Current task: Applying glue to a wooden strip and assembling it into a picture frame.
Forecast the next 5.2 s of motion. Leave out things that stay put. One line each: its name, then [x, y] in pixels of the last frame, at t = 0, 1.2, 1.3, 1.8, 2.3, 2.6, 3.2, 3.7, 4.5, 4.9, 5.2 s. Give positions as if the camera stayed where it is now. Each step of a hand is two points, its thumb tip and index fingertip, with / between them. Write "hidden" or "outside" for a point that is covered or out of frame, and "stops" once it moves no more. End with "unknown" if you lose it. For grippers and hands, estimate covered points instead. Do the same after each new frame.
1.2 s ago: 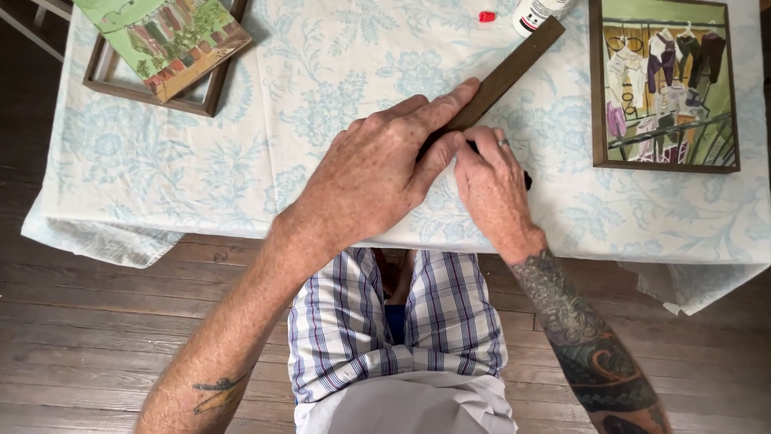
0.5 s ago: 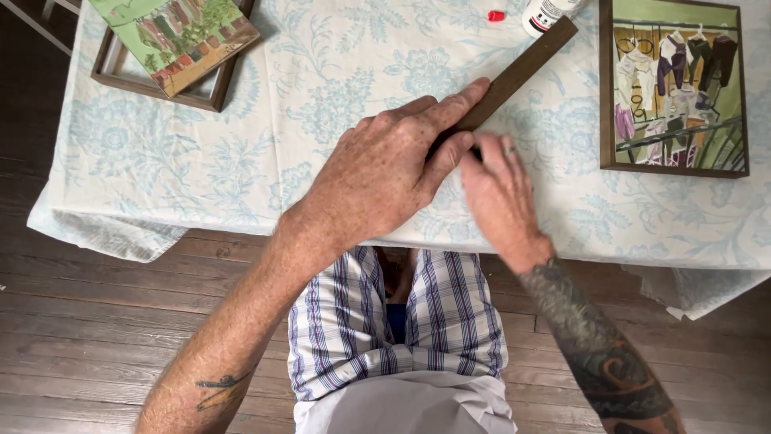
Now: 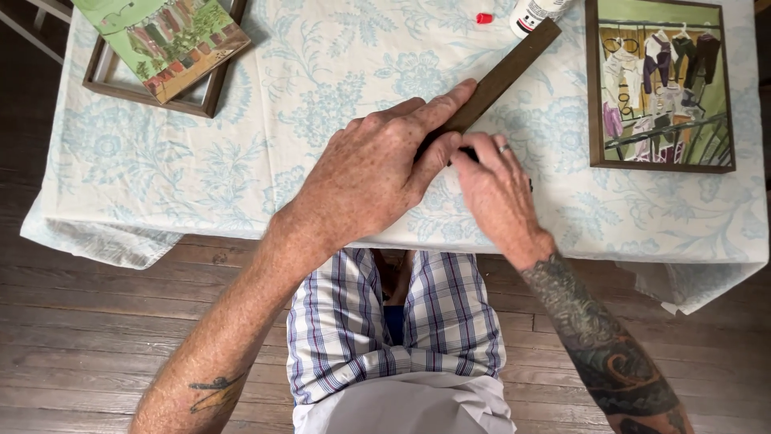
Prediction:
empty wooden frame with white inner strips: [467, 112] [462, 114] [458, 125] [463, 118] [463, 117] [462, 118] [461, 119] [462, 116] [387, 102] [389, 113] [397, 133]
black cloth: [472, 156] [472, 215] [480, 217] [460, 223] [462, 222] [450, 229] [460, 226] [438, 223] [581, 164] [573, 166] [573, 166]
left hand: [456, 139]/[471, 78] [455, 137]/[469, 76] [456, 138]/[467, 76] [457, 137]/[470, 77] [455, 140]/[469, 78] [452, 139]/[467, 78] [453, 140]/[467, 78] [452, 140]/[465, 78] [370, 106]/[366, 54] [282, 152]/[284, 94] [271, 187]/[274, 126]
right hand: [463, 169]/[451, 142] [413, 219]/[407, 214] [418, 214]/[419, 211] [402, 228]/[382, 212] [405, 229]/[379, 215] [431, 210]/[419, 204] [403, 232]/[379, 216] [441, 195]/[434, 176] [519, 154]/[539, 118] [466, 194]/[472, 149] [481, 210]/[491, 162]

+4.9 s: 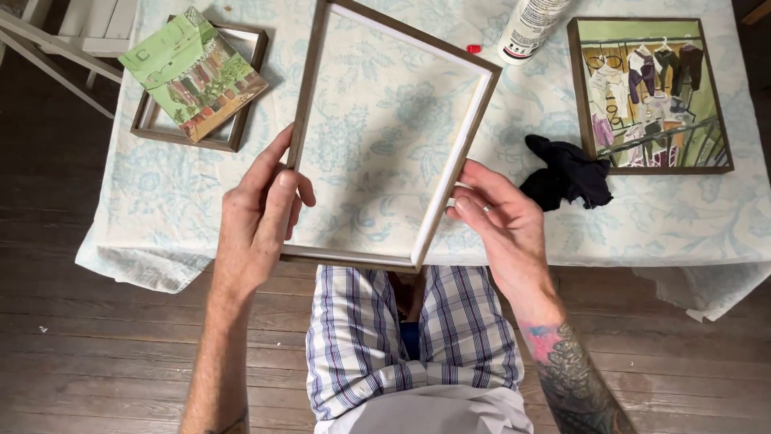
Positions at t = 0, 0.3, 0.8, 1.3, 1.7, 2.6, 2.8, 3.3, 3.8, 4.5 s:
empty wooden frame with white inner strips: [385, 139] [394, 155] [417, 181] [417, 188] [414, 196] [404, 179] [407, 167] [405, 174] stops
purple and gray painting: hidden hidden hidden hidden hidden outside outside outside outside [366, 49]
left hand: [291, 175]/[293, 128] [283, 205]/[286, 155] [295, 238]/[294, 182] [294, 251]/[292, 193] [299, 252]/[295, 197] [341, 197]/[335, 175] [346, 175]/[341, 164] outside outside [298, 110]/[289, 98]
right hand: [458, 206]/[463, 166] [472, 220]/[479, 176] [508, 235]/[474, 231] [513, 239]/[492, 252] [510, 237]/[486, 248] [462, 189]/[465, 165] [457, 172]/[463, 148] [474, 159]/[475, 146] [473, 160]/[474, 152] [505, 98]/[508, 71]

